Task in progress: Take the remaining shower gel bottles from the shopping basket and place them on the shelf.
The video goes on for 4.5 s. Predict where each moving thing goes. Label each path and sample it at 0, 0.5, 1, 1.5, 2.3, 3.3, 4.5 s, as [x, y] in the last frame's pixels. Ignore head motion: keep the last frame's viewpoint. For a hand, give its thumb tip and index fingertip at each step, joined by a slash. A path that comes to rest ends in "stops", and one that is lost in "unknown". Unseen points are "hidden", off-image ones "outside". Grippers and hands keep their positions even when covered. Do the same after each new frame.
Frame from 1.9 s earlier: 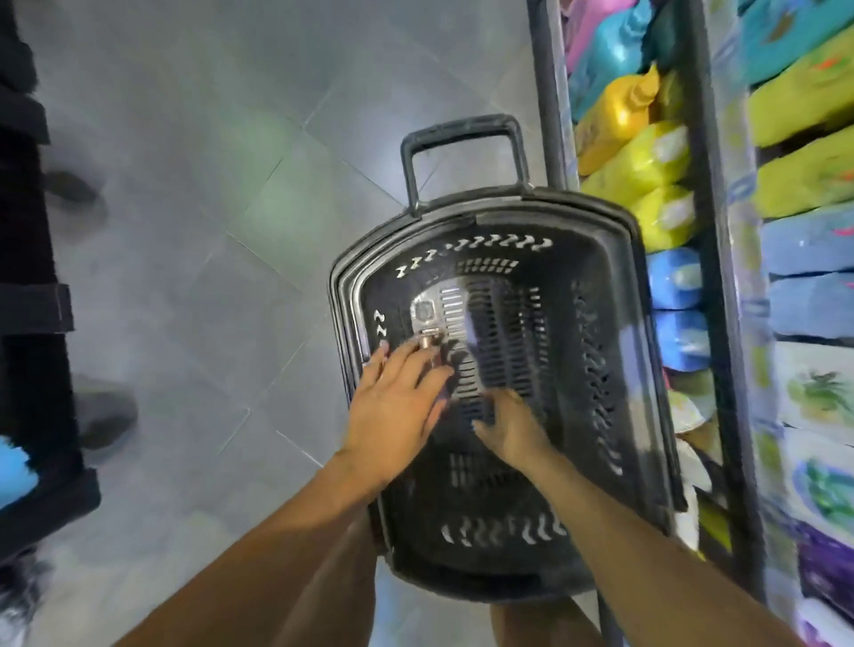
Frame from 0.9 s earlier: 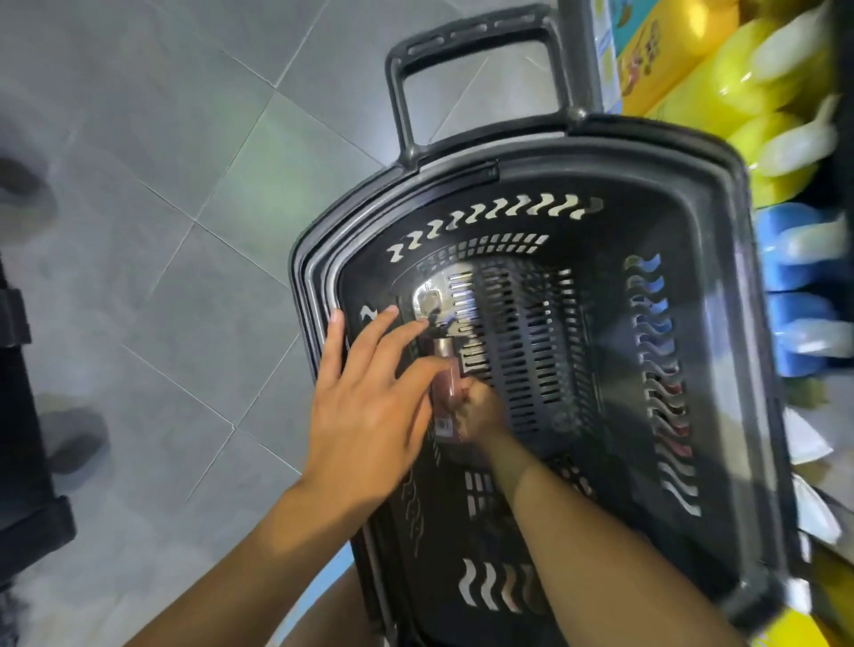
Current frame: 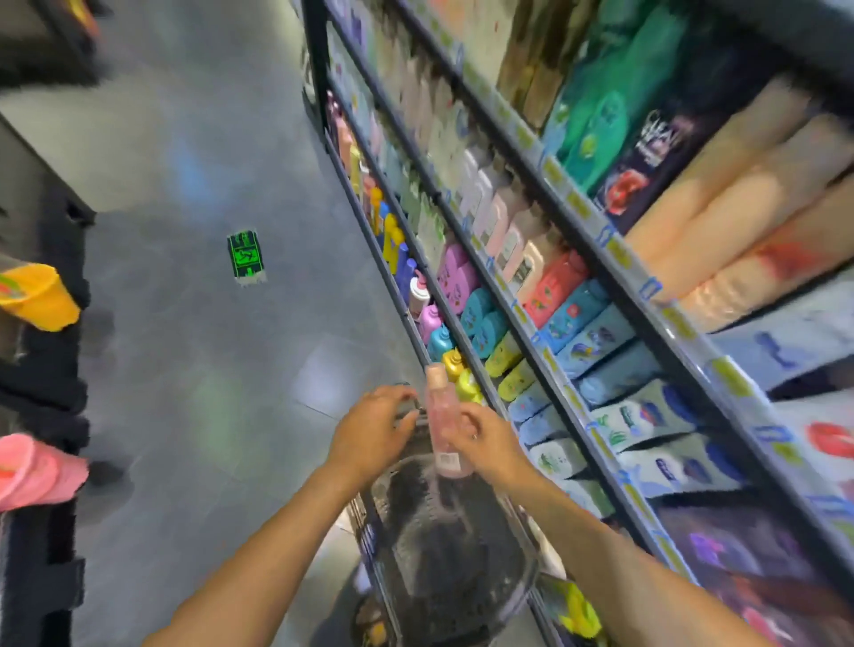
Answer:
pink LUX shower gel bottle with gold cap: [446, 422] [672, 274] hidden hidden hidden hidden hidden
left hand: [418, 413]/[419, 395] [631, 240]/[638, 227] unknown
right hand: [442, 430]/[445, 426] [653, 300]/[658, 264] unknown

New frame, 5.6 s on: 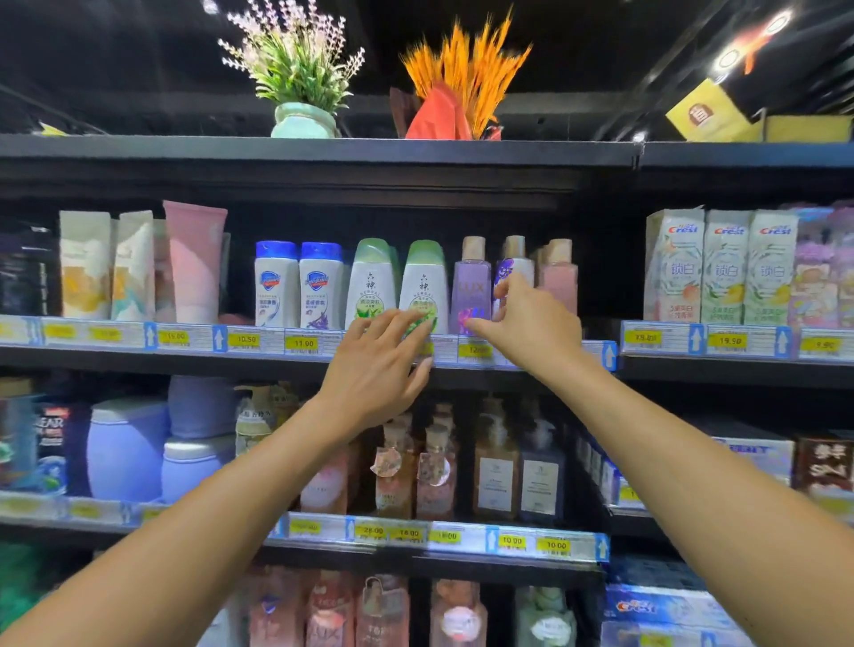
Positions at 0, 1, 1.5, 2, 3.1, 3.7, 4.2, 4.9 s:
left hand: [426, 359]/[420, 324] [402, 358]/[403, 322] [347, 355]/[352, 325] [363, 352]/[360, 325] [271, 357]/[269, 318] [271, 358]/[271, 318] [241, 485]/[249, 446] [257, 490]/[238, 452]
right hand: [465, 313]/[500, 295] [458, 318]/[502, 305] [372, 335]/[401, 310] [380, 341]/[413, 324] [279, 357]/[308, 327] [279, 354]/[308, 320] [299, 486]/[296, 453] [300, 496]/[338, 485]

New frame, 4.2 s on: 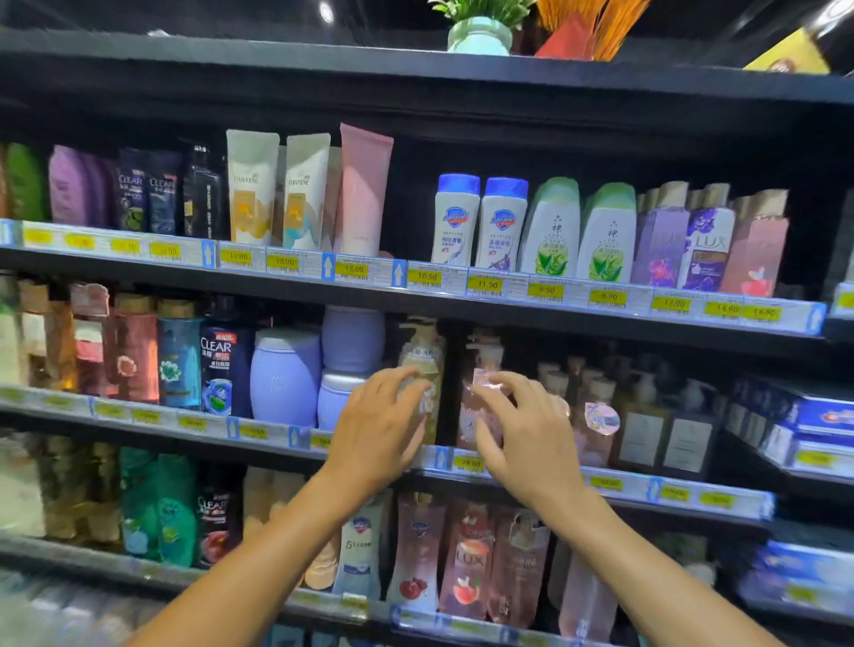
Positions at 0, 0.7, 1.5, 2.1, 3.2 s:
left hand: [420, 418]/[424, 383] [421, 425]/[398, 388] [441, 430]/[422, 409] [490, 438]/[463, 407] [552, 462]/[543, 414]
right hand: [485, 423]/[481, 392] [472, 433]/[501, 427] [489, 439]/[515, 416] [544, 440]/[564, 456] [586, 449]/[615, 432]

